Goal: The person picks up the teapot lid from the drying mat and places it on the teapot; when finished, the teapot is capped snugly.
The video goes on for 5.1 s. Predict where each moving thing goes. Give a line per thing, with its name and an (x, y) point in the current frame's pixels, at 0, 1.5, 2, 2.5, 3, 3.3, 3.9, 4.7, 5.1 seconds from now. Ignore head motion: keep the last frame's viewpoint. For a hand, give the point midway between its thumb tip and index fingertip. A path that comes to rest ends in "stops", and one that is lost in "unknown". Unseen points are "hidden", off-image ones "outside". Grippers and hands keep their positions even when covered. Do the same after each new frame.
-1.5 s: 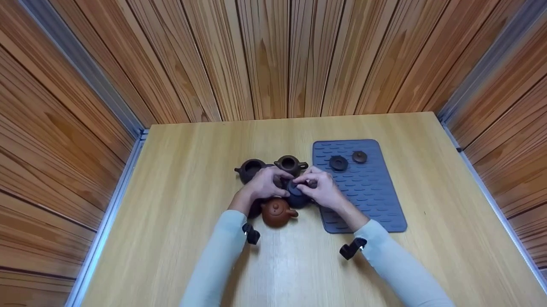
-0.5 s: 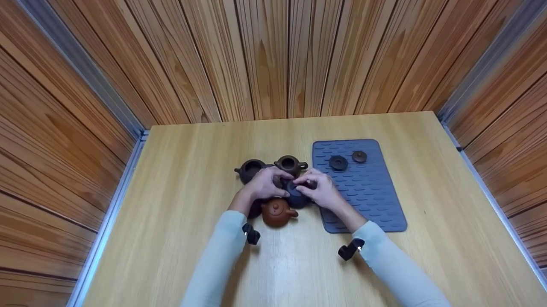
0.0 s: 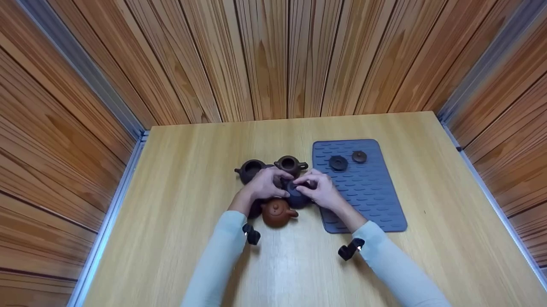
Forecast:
left hand: (295, 188) (258, 167) (257, 169) (255, 169) stops
right hand: (298, 187) (299, 186) (303, 186) (317, 171) (337, 157) (342, 158) (345, 162) stops

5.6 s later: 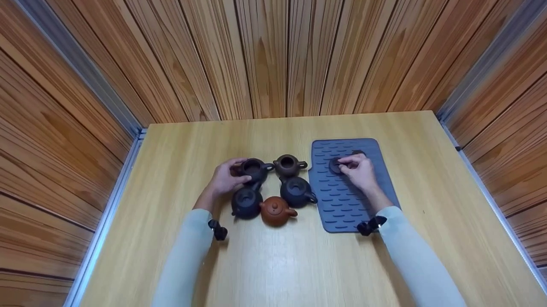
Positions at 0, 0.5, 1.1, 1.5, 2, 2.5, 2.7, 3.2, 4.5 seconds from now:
black round teapot lid: (337, 165) (338, 161) (327, 155) (315, 153) (298, 150) (282, 153) (274, 156) (259, 158) (249, 165)
right hand: (344, 164) (344, 160) (333, 154) (321, 152) (305, 149) (288, 152) (280, 155) (264, 157) (255, 163)

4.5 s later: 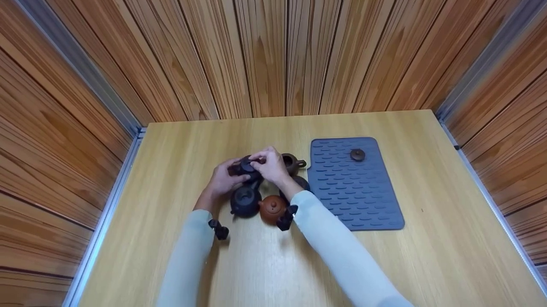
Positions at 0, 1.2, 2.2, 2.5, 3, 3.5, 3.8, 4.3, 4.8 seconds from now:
right hand: (254, 162) (255, 165) (265, 161) (274, 154) (294, 148) (314, 144) (327, 144) (348, 143) (362, 149)

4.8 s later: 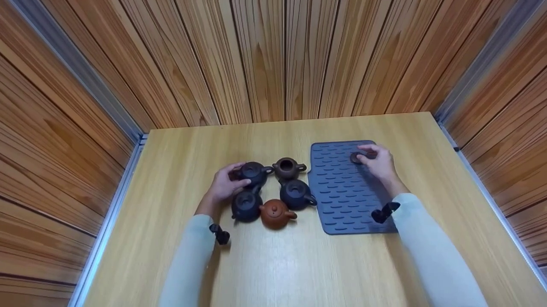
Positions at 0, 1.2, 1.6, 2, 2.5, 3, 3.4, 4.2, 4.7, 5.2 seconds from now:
left hand: (252, 172) (254, 166) (263, 160) (271, 156) (285, 161) (284, 164) stops

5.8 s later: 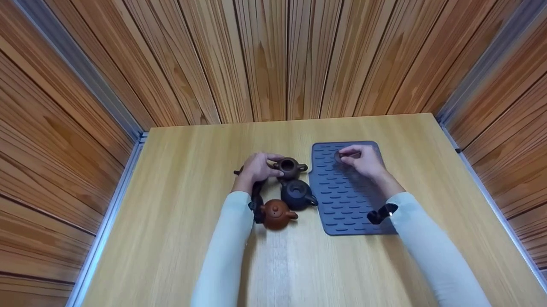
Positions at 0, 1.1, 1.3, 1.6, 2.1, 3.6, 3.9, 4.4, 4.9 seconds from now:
small brown teapot lid: (340, 156) (298, 157) (293, 158) (289, 159) (287, 163) stops
left hand: (288, 167) (288, 167) (288, 166) (287, 166) (288, 166) (287, 166) (285, 165) (270, 166) (245, 176)
right hand: (344, 156) (303, 156) (298, 157) (294, 158) (291, 162) (291, 163) (293, 161) (307, 162) (337, 169)

